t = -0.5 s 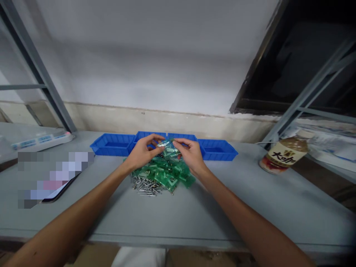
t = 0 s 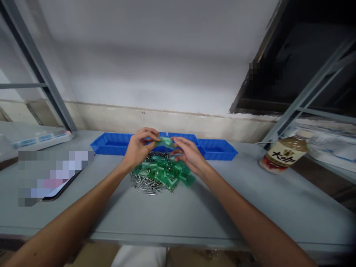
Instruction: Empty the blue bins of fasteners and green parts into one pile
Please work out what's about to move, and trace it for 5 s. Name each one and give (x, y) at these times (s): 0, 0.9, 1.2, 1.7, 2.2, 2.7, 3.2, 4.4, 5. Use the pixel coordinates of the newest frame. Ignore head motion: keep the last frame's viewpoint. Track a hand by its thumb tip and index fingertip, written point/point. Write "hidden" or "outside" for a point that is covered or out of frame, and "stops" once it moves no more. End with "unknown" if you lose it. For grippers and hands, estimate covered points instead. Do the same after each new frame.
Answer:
small green plastic parts packet: (166, 142) (161, 136) hidden hidden hidden hidden hidden hidden hidden
small green plastic parts packet: hidden hidden hidden hidden (171, 138) (168, 139) (164, 139) hidden hidden
left hand: (159, 141)/(160, 142) (159, 138)/(157, 134) (150, 138)/(148, 135) (157, 148)/(159, 149) (165, 147)/(164, 143) (159, 141)/(160, 140) (157, 140)/(158, 134) (163, 151)/(166, 149) (162, 142)/(160, 143)
right hand: (173, 140)/(171, 139) (175, 141)/(175, 136) (177, 142)/(176, 140) (170, 164)/(156, 161) (177, 140)/(180, 138) (176, 141)/(174, 138) (174, 141)/(172, 137) (179, 150)/(175, 141) (174, 144)/(173, 140)

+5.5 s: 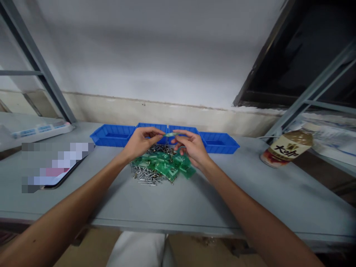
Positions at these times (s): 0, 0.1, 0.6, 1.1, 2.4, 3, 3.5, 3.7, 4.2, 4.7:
small green plastic parts packet: (170, 135) (169, 138) (161, 128) (156, 133) hidden hidden hidden hidden hidden hidden
small green plastic parts packet: hidden hidden hidden hidden (174, 144) (169, 132) (171, 147) (171, 145) (158, 133) (158, 133)
left hand: (163, 136)/(165, 135) (162, 135)/(165, 134) (157, 127)/(156, 125) (150, 131)/(150, 136) (167, 142)/(166, 134) (161, 132)/(161, 131) (167, 143)/(167, 144) (166, 140)/(165, 139) (153, 132)/(152, 136) (157, 137)/(158, 142)
right hand: (175, 137)/(173, 134) (177, 138)/(173, 135) (176, 136)/(171, 132) (183, 142)/(179, 141) (176, 135)/(172, 135) (180, 130)/(174, 132) (174, 141)/(174, 140) (176, 138)/(174, 137) (179, 147)/(177, 144) (179, 161)/(176, 147)

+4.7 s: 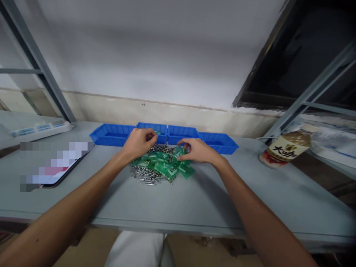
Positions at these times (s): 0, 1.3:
small green plastic parts packet: (179, 151) (167, 137)
left hand: (156, 137)/(157, 142) (164, 136)/(162, 135)
right hand: (178, 160)/(176, 147) (173, 141)/(170, 136)

